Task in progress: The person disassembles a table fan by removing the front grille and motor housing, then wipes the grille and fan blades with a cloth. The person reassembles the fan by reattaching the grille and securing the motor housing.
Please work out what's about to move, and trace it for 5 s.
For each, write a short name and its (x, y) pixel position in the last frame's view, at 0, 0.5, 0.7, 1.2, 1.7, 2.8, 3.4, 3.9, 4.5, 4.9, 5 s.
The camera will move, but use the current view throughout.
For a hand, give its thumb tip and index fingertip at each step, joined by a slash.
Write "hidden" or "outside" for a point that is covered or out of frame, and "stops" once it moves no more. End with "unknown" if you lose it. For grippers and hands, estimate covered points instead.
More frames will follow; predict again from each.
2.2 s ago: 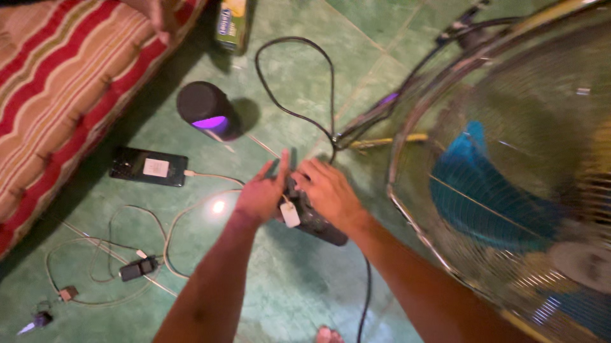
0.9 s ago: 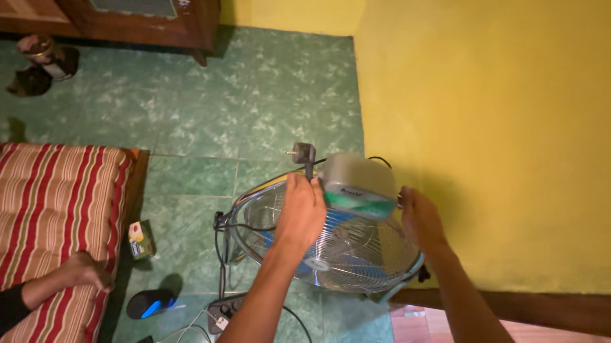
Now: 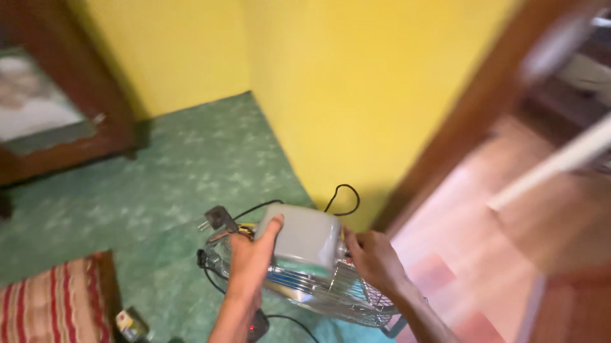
metal fan with blue blades: (305, 272) (440, 339) outside (529, 297) outside outside outside outside outside stops
black power plug with cord: (217, 219) (376, 220) (440, 233) (524, 169) outside outside outside outside outside outside outside
left hand: (276, 219)/(260, 230) (455, 255)/(406, 249) (523, 276)/(458, 262) (593, 213)/(558, 213) outside outside outside outside outside outside outside
right hand: (346, 230)/(354, 259) (543, 323)/outside outside outside/(606, 330) outside outside outside outside outside outside outside

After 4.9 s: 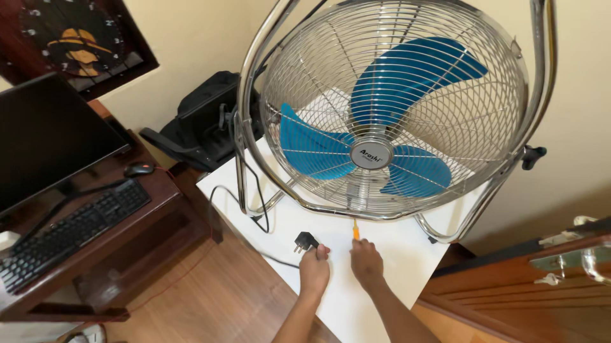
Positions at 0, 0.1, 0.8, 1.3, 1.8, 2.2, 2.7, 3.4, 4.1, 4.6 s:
metal fan with blue blades: (387, 119) (387, 119) (387, 119) (387, 119) (387, 119) (355, 114) (355, 114) (358, 106) (363, 102) (351, 85)
black power plug with cord: (305, 242) (306, 237) (335, 237) (292, 200) hidden hidden hidden hidden hidden hidden
orange-handled screwdriver: (356, 232) (359, 238) (349, 233) (332, 225) hidden hidden hidden hidden hidden hidden
left hand: (319, 245)/(326, 252) (321, 240)/(329, 249) (333, 231)/(335, 230) (298, 76)/(303, 70) outside (361, 2)/outside (377, 16)/outside (381, 14)/outside (384, 21)/outside outside
right hand: (352, 252)/(354, 246) (357, 256)/(360, 256) (340, 242)/(342, 241) (326, 70)/(323, 72) outside (386, 9)/outside (384, 11)/outside (423, 23)/outside (434, 7)/outside outside

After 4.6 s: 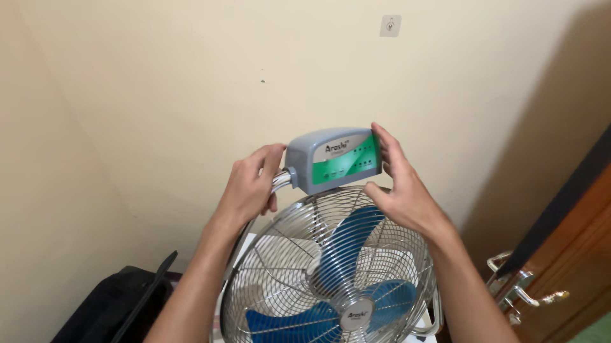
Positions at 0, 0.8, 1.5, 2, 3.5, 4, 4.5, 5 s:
metal fan with blue blades: (329, 272) (329, 265) (318, 268) (309, 255) stops
orange-handled screwdriver: outside outside outside outside outside outside outside (410, 313)
left hand: (280, 149)/(283, 149) (284, 182)/(294, 162) (271, 199)/(267, 176) (257, 111)/(271, 113) (282, 260)/(287, 246) outside outside outside
right hand: (358, 179)/(375, 121) (312, 171)/(364, 144) (309, 178)/(341, 144) (289, 208)/(324, 209) (420, 267)/(412, 262) outside outside (418, 334)/(418, 333)

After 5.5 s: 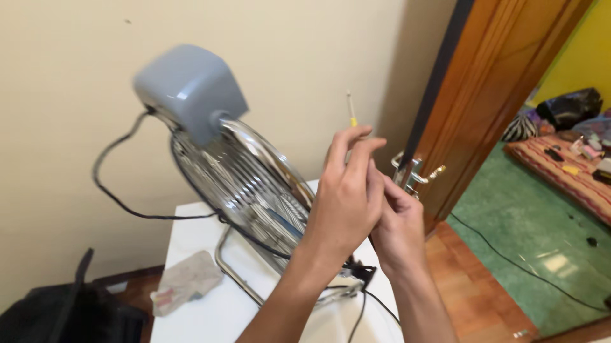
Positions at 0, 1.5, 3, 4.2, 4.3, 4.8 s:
metal fan with blue blades: (248, 195) (225, 176) (242, 185) stops
orange-handled screwdriver: (353, 122) (318, 116) (275, 160) (272, 156) (251, 147) (277, 150)
left hand: (374, 166)/(380, 140) (200, 60)/(194, 17) (275, 107)/(278, 87) (275, 108)/(278, 89) (273, 108)/(277, 90) (270, 107)/(278, 86)
right hand: (370, 186)/(363, 167) (325, 143)/(334, 136) (272, 157)/(281, 163) (269, 153)/(282, 168) (247, 145)/(265, 150) (279, 144)/(279, 154)

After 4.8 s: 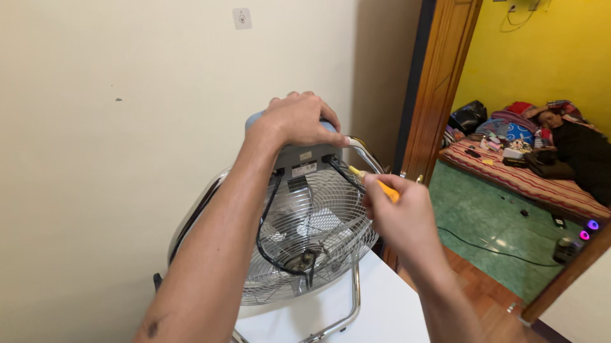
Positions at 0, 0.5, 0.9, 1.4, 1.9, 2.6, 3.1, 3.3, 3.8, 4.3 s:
orange-handled screwdriver: (374, 183) (364, 180) (356, 178) (366, 176) (358, 176) (365, 180) (361, 179) (367, 186) stops
left hand: (344, 150)/(333, 133) (345, 151)/(334, 135) (348, 152)/(337, 132) (333, 148)/(343, 145) (327, 153)/(341, 154) (323, 159)/(336, 158) (324, 161)/(333, 161) (323, 160)/(333, 160) (324, 160)/(336, 161) (325, 157)/(331, 158)
right hand: (368, 178)/(361, 187) (354, 183)/(351, 178) (351, 181)/(355, 167) (352, 175)/(359, 160) (368, 169)/(369, 184) (353, 174)/(368, 160) (362, 176)/(362, 187) (357, 184)/(363, 165) (354, 183)/(367, 165) (358, 184)/(368, 175)

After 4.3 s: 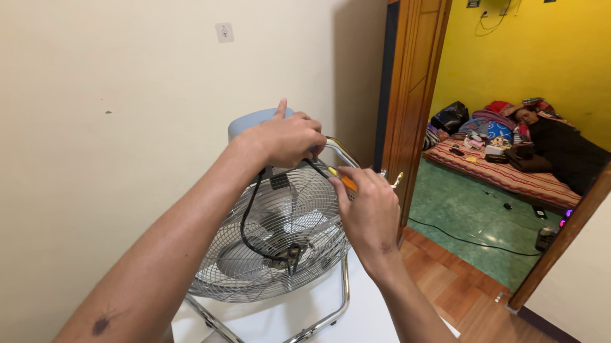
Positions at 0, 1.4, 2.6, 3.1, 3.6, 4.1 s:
metal fan with blue blades: (272, 229) (270, 230) (244, 227) (241, 235) (240, 235) (235, 240)
orange-handled screwdriver: (344, 179) (306, 201) (281, 206) (268, 191) (275, 197) (284, 195)
left hand: (304, 156)/(310, 157) (217, 137)/(226, 141) (261, 176)/(226, 134) (260, 178)/(225, 136) (260, 185)/(228, 135) (262, 179)/(227, 154)
right hand: (333, 179)/(343, 170) (301, 194)/(304, 189) (276, 201)/(281, 194) (271, 205)/(276, 192) (254, 187)/(274, 168) (289, 197)/(295, 209)

